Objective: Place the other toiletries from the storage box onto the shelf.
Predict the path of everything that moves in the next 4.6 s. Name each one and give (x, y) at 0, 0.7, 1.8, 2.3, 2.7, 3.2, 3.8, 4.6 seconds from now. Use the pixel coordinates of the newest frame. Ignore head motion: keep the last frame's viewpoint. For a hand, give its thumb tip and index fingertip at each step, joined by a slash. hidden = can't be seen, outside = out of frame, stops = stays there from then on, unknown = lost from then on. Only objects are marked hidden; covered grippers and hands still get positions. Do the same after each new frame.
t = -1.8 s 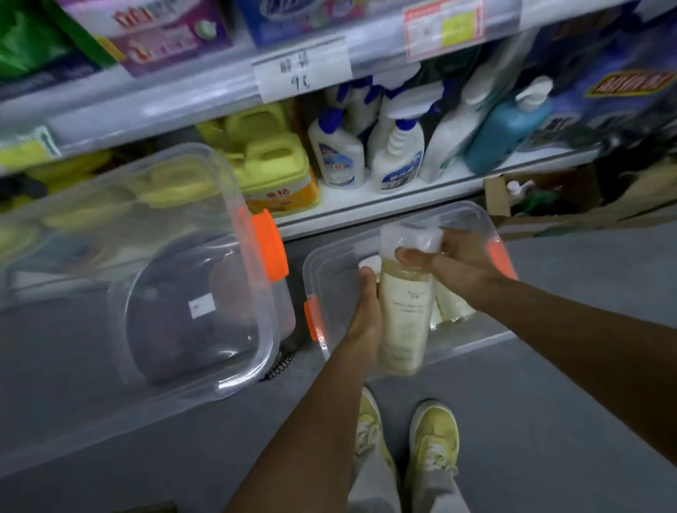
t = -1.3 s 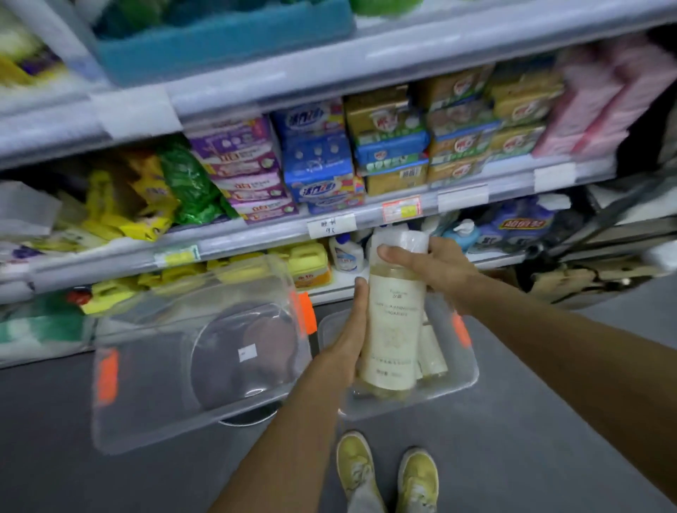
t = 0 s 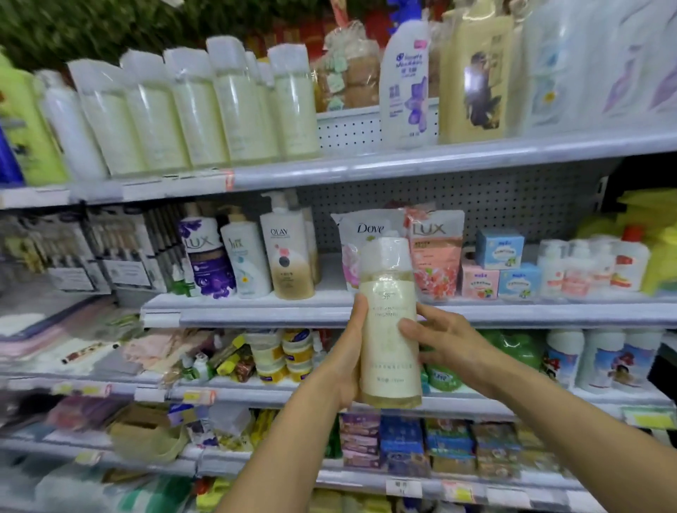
pale yellow bottle with white cap: (389, 323) (320, 180) (269, 67) (276, 94) (276, 96) (281, 100) (275, 96) hidden
left hand: (363, 293)/(402, 317) (305, 168)/(322, 190) (266, 84)/(262, 71) (276, 128)/(266, 91) (283, 131)/(278, 111) (289, 137)/(282, 120) (281, 134)/(277, 118) (400, 372)/(404, 367)
right hand: (401, 322)/(390, 305) (321, 183)/(325, 180) (267, 83)/(284, 69) (275, 115)/(285, 97) (280, 132)/(281, 111) (282, 132)/(280, 113) (318, 120)/(313, 113) (426, 382)/(415, 378)

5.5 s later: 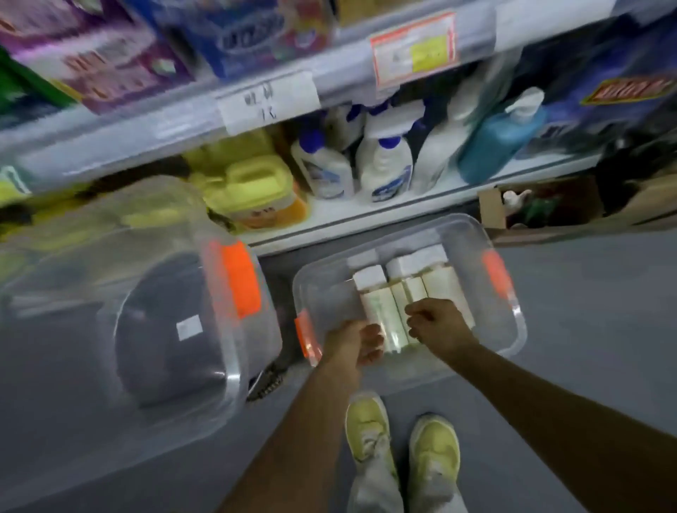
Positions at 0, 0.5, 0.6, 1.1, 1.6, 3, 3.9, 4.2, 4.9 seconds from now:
left hand: (367, 325)/(374, 327) (366, 316)/(375, 326) (360, 309)/(375, 322) (347, 302)/(375, 315) (355, 303)/(379, 314) unknown
right hand: (418, 321)/(406, 315) (393, 324)/(394, 313) (388, 327)/(389, 314) (367, 325)/(387, 303) (377, 325)/(390, 302) unknown

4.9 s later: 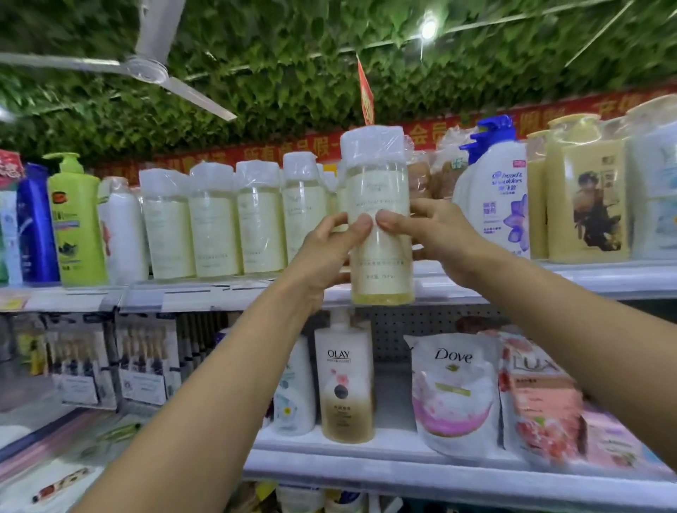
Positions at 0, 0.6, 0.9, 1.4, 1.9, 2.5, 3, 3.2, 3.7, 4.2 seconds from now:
pale yellow bottle with white cap: (378, 216) (353, 193) (352, 202) (351, 208) (352, 210) (353, 210) (360, 210) (360, 210) hidden hidden
left hand: (370, 213)/(359, 214) (346, 203)/(343, 192) (347, 203)/(349, 196) (343, 216)/(331, 188) (358, 220)/(341, 195) (368, 226)/(334, 200) (379, 255)/(377, 245) (409, 319)/(414, 311) outside outside
right hand: (376, 217)/(378, 214) (352, 207)/(360, 189) (349, 206)/(358, 194) (346, 215)/(352, 202) (349, 217)/(356, 206) (357, 225)/(361, 221) (416, 256)/(399, 247) (460, 317)/(437, 307) outside outside

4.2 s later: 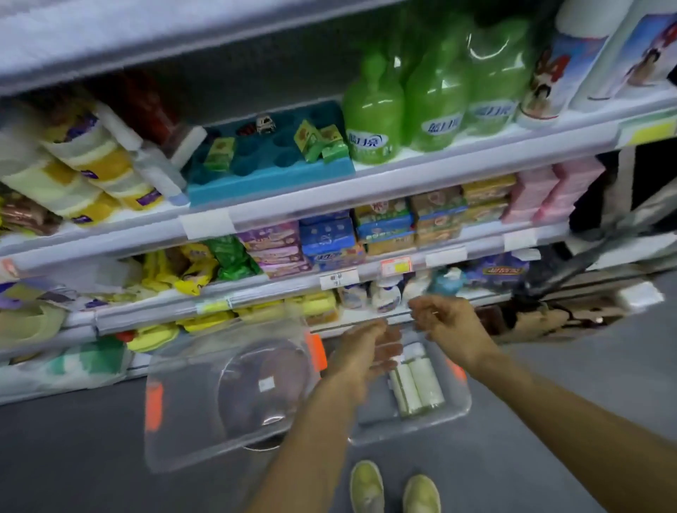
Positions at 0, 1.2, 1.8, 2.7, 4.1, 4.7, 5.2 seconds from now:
pale yellow bottle with white cap: (403, 385) (403, 385) (384, 373) (409, 366) hidden hidden hidden
left hand: (385, 324)/(394, 326) (380, 385)/(386, 391) (372, 379)/(386, 391) (390, 359)/(400, 374) unknown
right hand: (419, 312)/(408, 310) (402, 400)/(403, 388) (382, 404)/(389, 395) (401, 390)/(408, 372) unknown

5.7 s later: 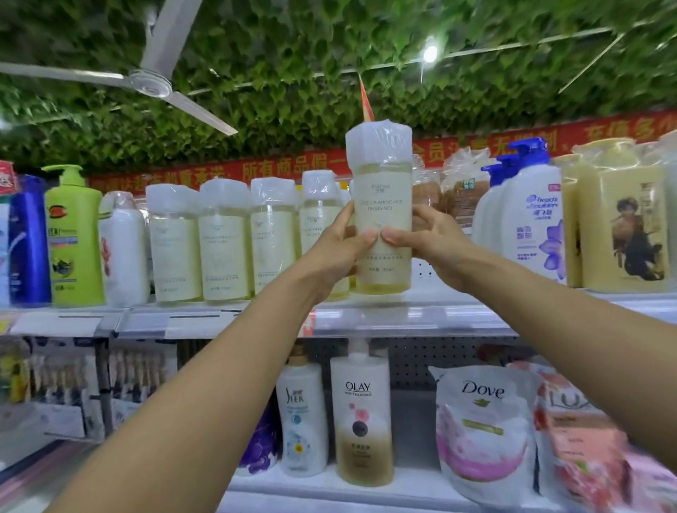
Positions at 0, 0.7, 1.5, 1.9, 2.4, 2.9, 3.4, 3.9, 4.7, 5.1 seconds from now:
pale yellow bottle with white cap: (381, 207) (376, 227) stops
left hand: (378, 230)/(373, 200) (375, 245)/(366, 213) (368, 265)/(353, 225) (369, 271)/(354, 241) (487, 447)/(469, 427) outside outside outside outside outside
right hand: (379, 237)/(390, 213) (368, 251)/(380, 226) (371, 256)/(379, 235) (396, 265)/(407, 248) (527, 426)/(510, 410) outside outside outside outside outside

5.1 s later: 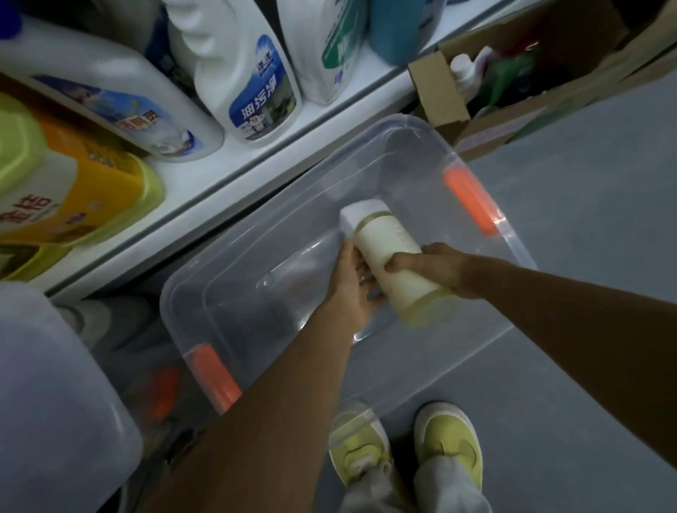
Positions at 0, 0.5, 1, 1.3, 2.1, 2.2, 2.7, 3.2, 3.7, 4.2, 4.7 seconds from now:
pale yellow bottle with white cap: (395, 261) (412, 267) hidden hidden hidden hidden hidden hidden hidden hidden hidden
left hand: (352, 237)/(382, 245) (269, 152)/(376, 188) unknown
right hand: (381, 266)/(396, 267) (490, 233)/(361, 300) unknown

